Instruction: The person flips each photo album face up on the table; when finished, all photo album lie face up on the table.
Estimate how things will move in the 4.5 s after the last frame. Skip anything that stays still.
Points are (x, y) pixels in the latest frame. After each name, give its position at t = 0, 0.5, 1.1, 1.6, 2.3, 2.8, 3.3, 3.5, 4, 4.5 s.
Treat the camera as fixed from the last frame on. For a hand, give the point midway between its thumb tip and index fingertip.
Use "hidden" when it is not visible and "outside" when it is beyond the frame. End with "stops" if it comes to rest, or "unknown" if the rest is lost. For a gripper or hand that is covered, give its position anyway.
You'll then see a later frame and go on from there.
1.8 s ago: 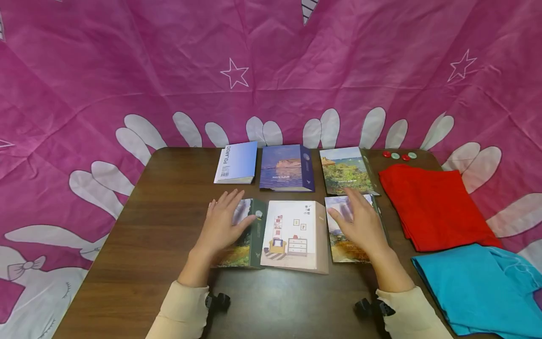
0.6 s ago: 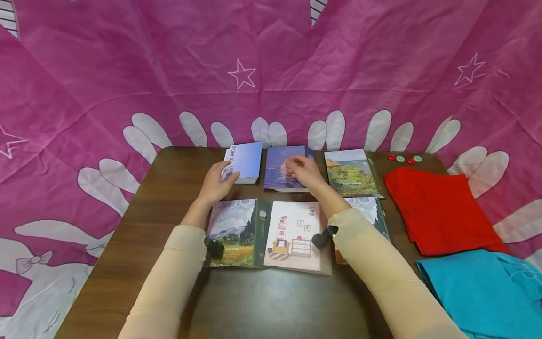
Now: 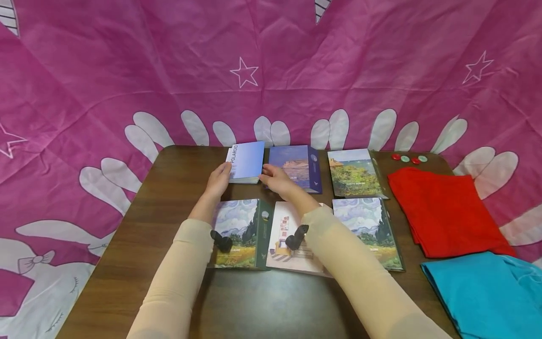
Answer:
left hand: (227, 162) (232, 166) (243, 162) (240, 158) (216, 168) (221, 173) (237, 164) (255, 167) (276, 172) (285, 177)
right hand: (258, 169) (254, 168) (257, 161) (254, 158) (244, 175) (245, 175) (271, 163) (290, 158) (315, 165) (318, 166)

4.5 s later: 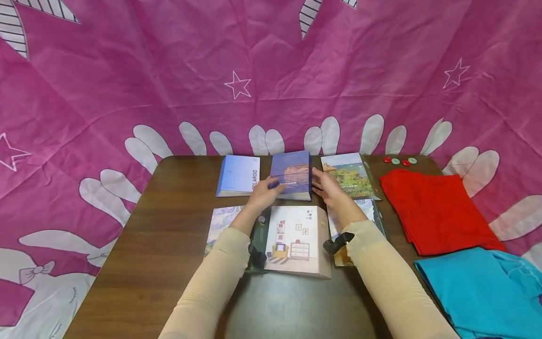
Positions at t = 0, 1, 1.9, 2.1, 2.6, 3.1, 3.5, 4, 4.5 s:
left hand: (280, 182) (282, 168) (272, 168) (271, 169) (272, 163) (301, 170) (325, 172) (335, 178) (343, 179)
right hand: (312, 170) (304, 160) (305, 171) (304, 171) (315, 163) (347, 155) (366, 160) (371, 173) (363, 165)

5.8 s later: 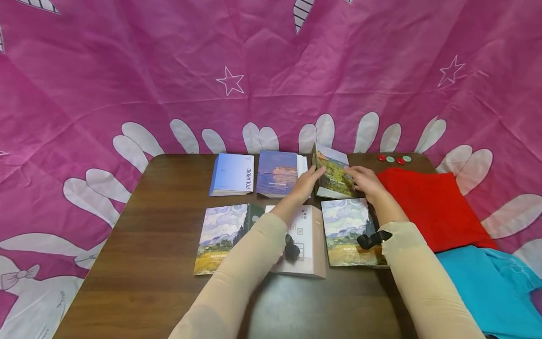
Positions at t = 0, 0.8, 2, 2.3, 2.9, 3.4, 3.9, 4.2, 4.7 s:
green photo album with wheat field painting: (227, 238) (227, 238) (227, 238) (227, 238) (227, 238) (226, 238) (238, 234) (248, 230) (246, 223)
left hand: (319, 165) (318, 169) (272, 182) (249, 197) (209, 222) (209, 230) (227, 229) (237, 222) (233, 216)
right hand: (345, 168) (349, 169) (311, 183) (287, 201) (249, 230) (244, 228) (256, 226) (258, 220) (254, 211)

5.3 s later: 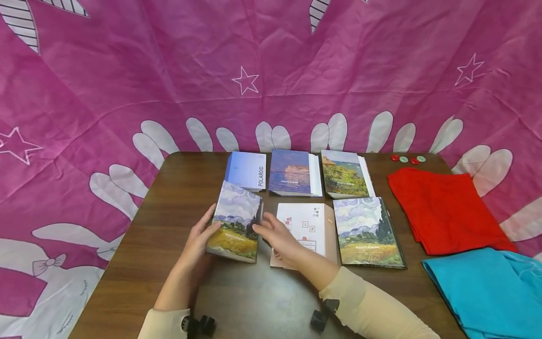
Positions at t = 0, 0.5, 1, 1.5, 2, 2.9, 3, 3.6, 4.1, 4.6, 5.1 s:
pale pink photo album with room illustration: (305, 236) (305, 236) (305, 236) (305, 236) (305, 237) (307, 229) (313, 228) (318, 226) (295, 229) stops
left hand: (215, 212) (214, 214) (218, 209) (255, 213) (280, 220) (293, 230) (297, 229) (301, 218) (281, 213) (277, 213) (279, 201)
right hand: (256, 218) (258, 219) (283, 210) (319, 204) (324, 215) (326, 212) (325, 211) (323, 207) (309, 217) (314, 213) (326, 210)

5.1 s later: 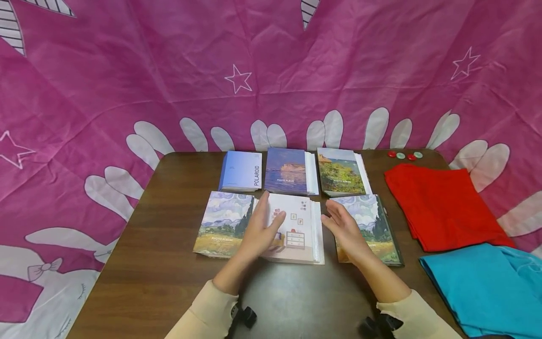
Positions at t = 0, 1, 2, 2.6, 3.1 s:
green photo album with wheat field painting: (366, 230) (364, 230) (377, 225) (348, 222) (349, 225)
left hand: (274, 201) (341, 224) (361, 228) (339, 212) (334, 210)
right hand: (322, 208) (384, 211) (388, 204) (356, 208) (364, 210)

